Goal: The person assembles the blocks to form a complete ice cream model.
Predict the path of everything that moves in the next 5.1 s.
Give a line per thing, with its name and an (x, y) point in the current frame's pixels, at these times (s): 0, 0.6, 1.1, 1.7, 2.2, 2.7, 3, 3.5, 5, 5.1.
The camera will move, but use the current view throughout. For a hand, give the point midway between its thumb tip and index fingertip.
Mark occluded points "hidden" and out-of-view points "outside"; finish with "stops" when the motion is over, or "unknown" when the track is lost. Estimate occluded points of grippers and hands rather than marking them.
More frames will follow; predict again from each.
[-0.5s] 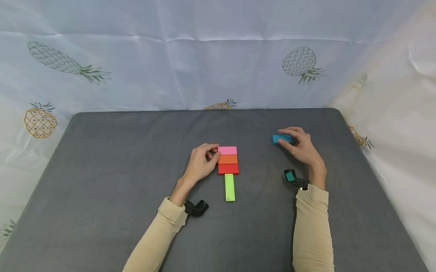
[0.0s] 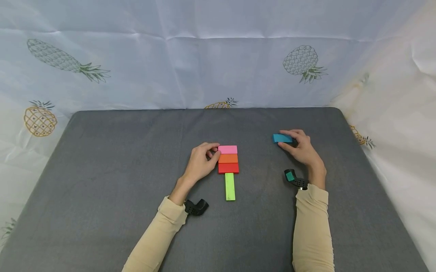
blue rectangular block: (283, 138) (283, 138) (277, 137) (268, 137) (260, 137) (252, 137) (248, 139) (244, 139) (235, 141) (234, 141)
right hand: (282, 138) (284, 139) (279, 137) (268, 137) (260, 137) (252, 137) (248, 138) (242, 139) (239, 141) (238, 142)

